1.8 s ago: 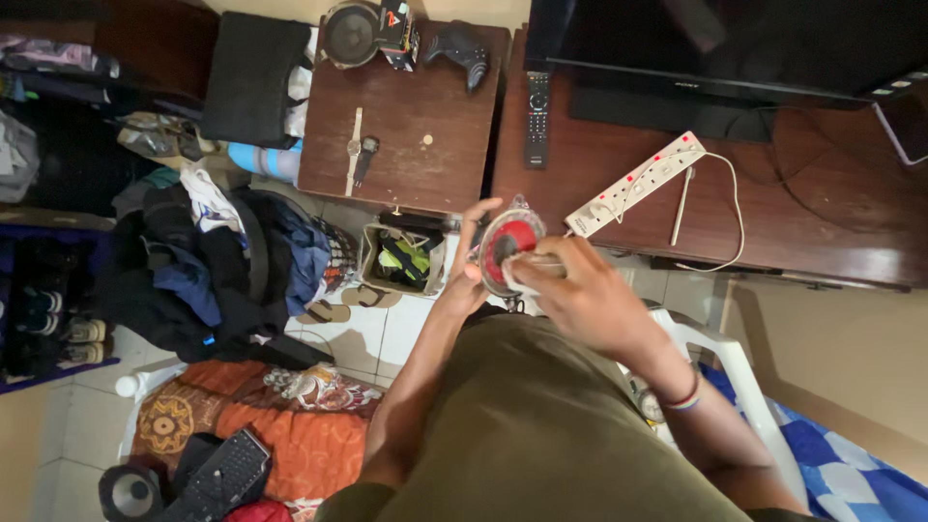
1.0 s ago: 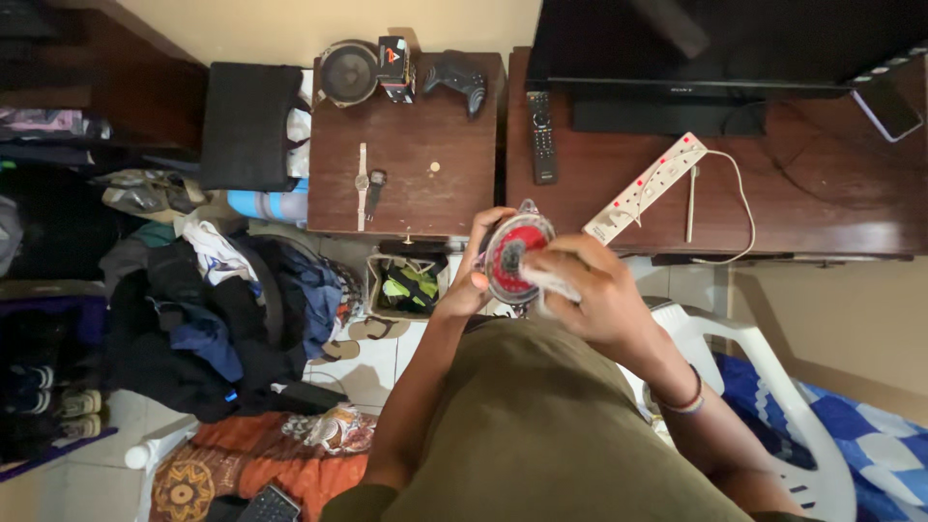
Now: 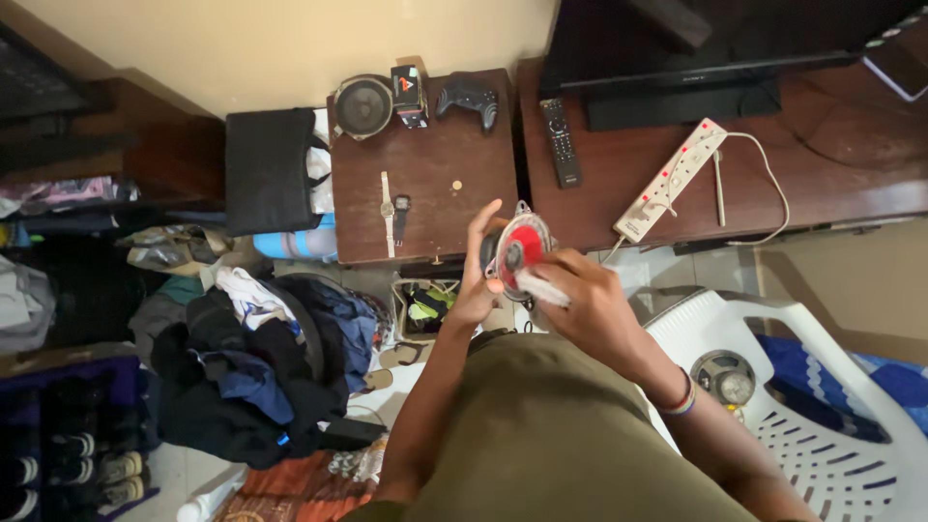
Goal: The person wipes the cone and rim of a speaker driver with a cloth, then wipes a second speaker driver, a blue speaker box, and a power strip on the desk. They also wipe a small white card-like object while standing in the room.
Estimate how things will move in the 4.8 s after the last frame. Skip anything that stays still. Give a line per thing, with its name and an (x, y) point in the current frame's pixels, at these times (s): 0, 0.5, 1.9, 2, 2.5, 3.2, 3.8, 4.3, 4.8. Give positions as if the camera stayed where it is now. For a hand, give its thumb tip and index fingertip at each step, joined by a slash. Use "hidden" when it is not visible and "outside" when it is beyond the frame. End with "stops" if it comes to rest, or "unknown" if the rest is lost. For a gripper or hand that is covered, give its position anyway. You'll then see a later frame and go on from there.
small red-cone speaker driver: (518, 254) (521, 248) (535, 273) (541, 274) (546, 278) (529, 276) (536, 272) (564, 293) (532, 285)
beige cleaning cloth: (541, 287) (533, 295) (589, 308) (592, 314) (597, 275) (554, 279) (562, 270) (591, 271) (586, 308)
left hand: (496, 288)/(495, 200) (504, 282)/(504, 203) (479, 291)/(528, 210) (487, 284)/(521, 204) (555, 324)/(560, 238) (535, 313)/(535, 234) (532, 303)/(531, 224) (554, 332)/(554, 249) (515, 328)/(525, 233)
right hand: (538, 299)/(530, 269) (532, 295)/(523, 273) (576, 267)/(583, 246) (584, 268)/(592, 248) (571, 276)/(592, 253) (568, 297)/(555, 279) (572, 305)/(554, 270) (612, 293)/(585, 283) (599, 279)/(585, 255)

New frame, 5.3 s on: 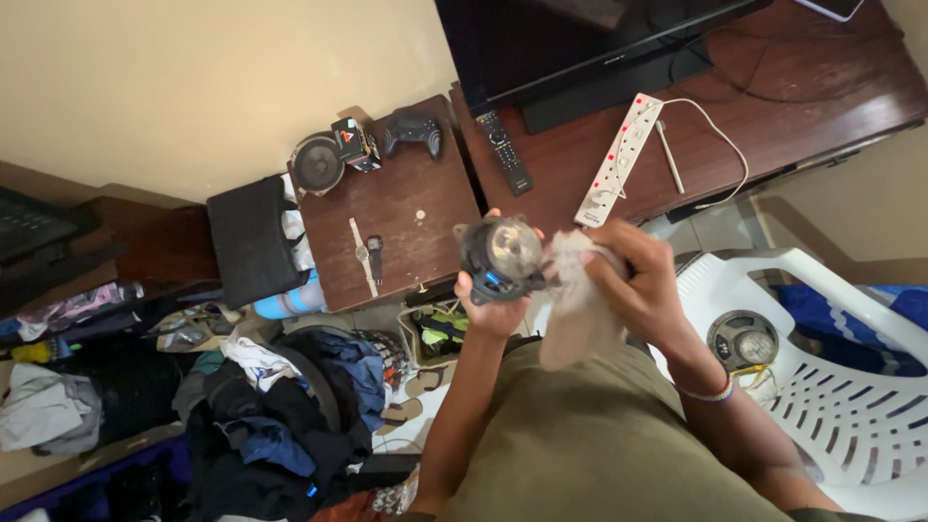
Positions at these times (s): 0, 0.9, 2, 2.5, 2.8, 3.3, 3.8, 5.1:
small red-cone speaker driver: (500, 258) (510, 267) (502, 264) (446, 271) (367, 271) (346, 235) (341, 230) (337, 223)
beige cleaning cloth: (580, 302) (551, 264) (561, 304) (515, 308) (527, 291) (530, 279) (560, 273) (541, 290)
left hand: (458, 278)/(495, 214) (466, 287)/(524, 221) (445, 283)/(513, 209) (425, 297)/(436, 237) (390, 278)/(337, 257) (369, 239)/(309, 216) (365, 234)/(311, 217) (362, 225)/(311, 210)
right hand: (590, 257)/(581, 242) (561, 271)/(522, 249) (589, 317)/(552, 302) (535, 312)/(502, 302) (533, 285)/(512, 269) (529, 254)/(514, 239) (560, 252)/(555, 233) (548, 267)/(545, 252)

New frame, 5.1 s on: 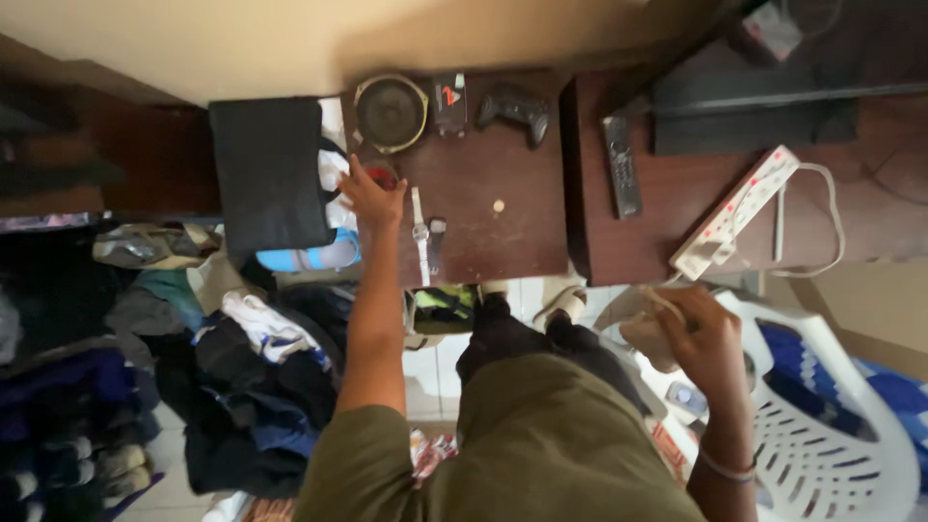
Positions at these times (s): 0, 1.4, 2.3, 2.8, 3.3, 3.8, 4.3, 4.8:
beige cleaning cloth: (648, 329) outside outside outside outside outside outside outside
left hand: (406, 183)/(351, 157) (714, 508)/(729, 493) outside outside outside outside outside outside
right hand: (662, 307)/(659, 288) outside outside outside outside outside outside outside

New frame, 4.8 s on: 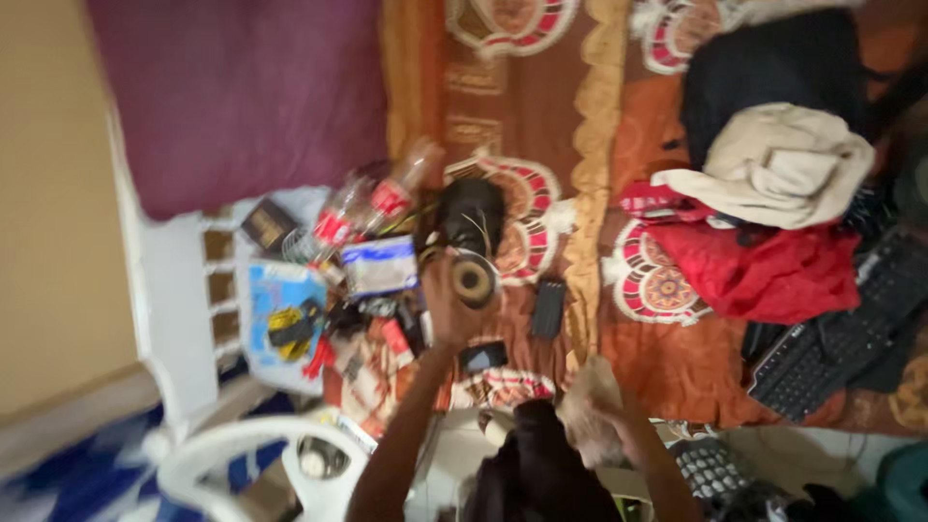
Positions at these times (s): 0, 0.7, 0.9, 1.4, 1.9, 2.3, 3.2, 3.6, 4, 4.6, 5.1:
beige cleaning cloth: (589, 409) outside outside outside outside outside outside outside outside outside outside
cream-cone speaker driver with silver frame: (470, 280) outside outside outside outside outside outside outside outside outside outside
left hand: (496, 299)/(449, 252) outside outside outside outside outside outside outside outside outside outside
right hand: (592, 399)/(591, 385) outside outside outside outside outside outside outside outside outside outside

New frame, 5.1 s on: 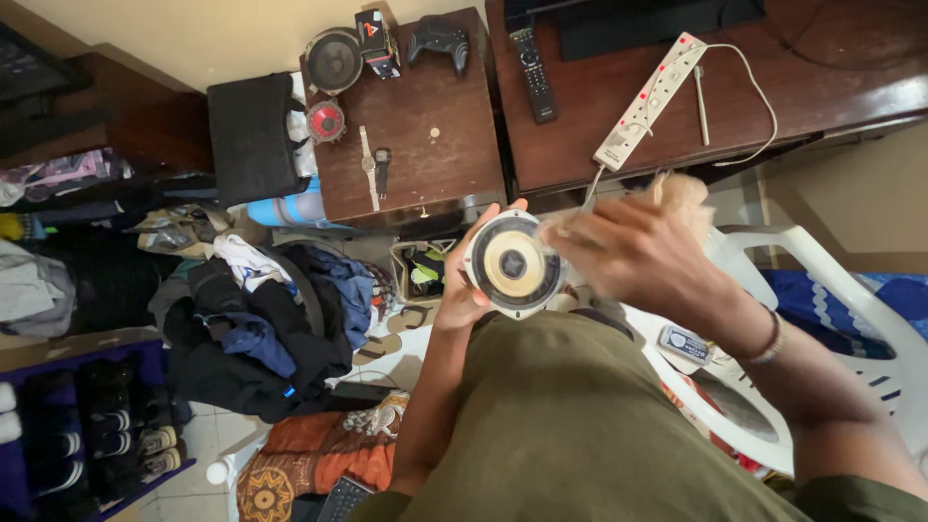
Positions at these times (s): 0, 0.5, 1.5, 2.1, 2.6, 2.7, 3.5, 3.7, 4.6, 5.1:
beige cleaning cloth: (670, 206) (618, 221) (639, 175) (614, 197) (615, 231) (607, 249) (633, 241) (585, 297) (530, 319) (524, 265)
cream-cone speaker driver with silver frame: (513, 264) (524, 263) (534, 281) (534, 276) (536, 261) (524, 258) (524, 261) (528, 265) (507, 280) (478, 281)
left hand: (484, 298)/(498, 206) (505, 307)/(507, 195) (488, 309)/(533, 223) (505, 310)/(522, 216) (538, 311)/(520, 210) (526, 306)/(509, 208) (526, 312)/(508, 215) (533, 316)/(515, 218) (507, 330)/(499, 241) (462, 320)/(475, 238)
right hand: (567, 265)/(545, 247) (550, 269)/(507, 252) (604, 250)/(553, 246) (590, 265)/(546, 233) (567, 270)/(538, 245) (566, 299)/(530, 281) (569, 286)/(538, 263) (557, 289)/(548, 269) (513, 311)/(508, 305) (474, 299)/(466, 293)

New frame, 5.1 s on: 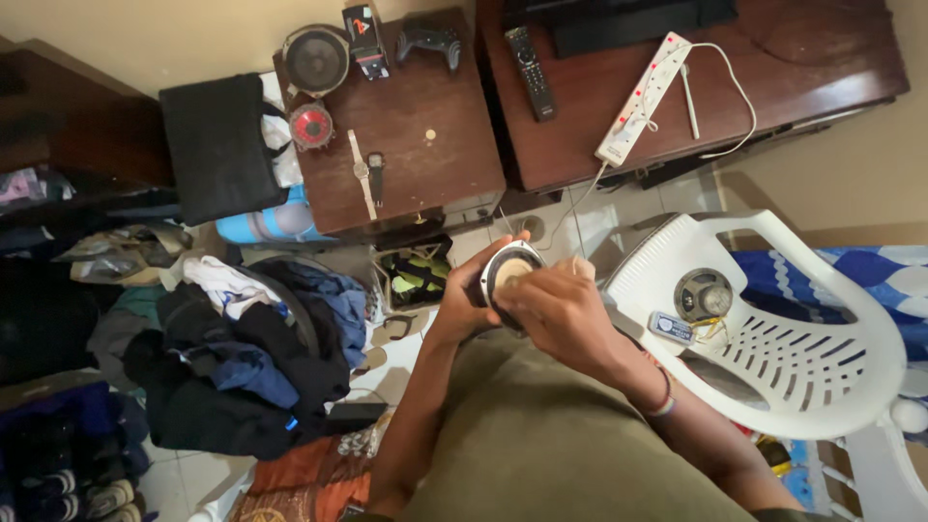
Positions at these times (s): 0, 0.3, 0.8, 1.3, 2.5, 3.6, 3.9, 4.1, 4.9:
beige cleaning cloth: (568, 273) (583, 268) (601, 275) (611, 270) (542, 211) (541, 274) (550, 281) (555, 243) (540, 232)
cream-cone speaker driver with silver frame: (512, 281) (513, 274) (502, 252) (450, 229) (483, 203) (491, 221) (480, 196) (485, 209) (482, 207)
left hand: (495, 319)/(510, 235) (500, 303)/(502, 228) (489, 279)/(475, 208) (488, 246)/(384, 209) (450, 216)/(453, 176) (487, 254)/(461, 169) (502, 227)/(442, 156) (508, 239)/(450, 169) (516, 244)/(440, 167)
right hand: (512, 301)/(506, 295) (540, 318)/(528, 310) (578, 251)/(574, 240) (586, 240)/(578, 228) (526, 269)/(495, 255) (528, 216)/(504, 216) (540, 230)/(516, 229) (541, 200)/(537, 179) (522, 202)/(518, 181)

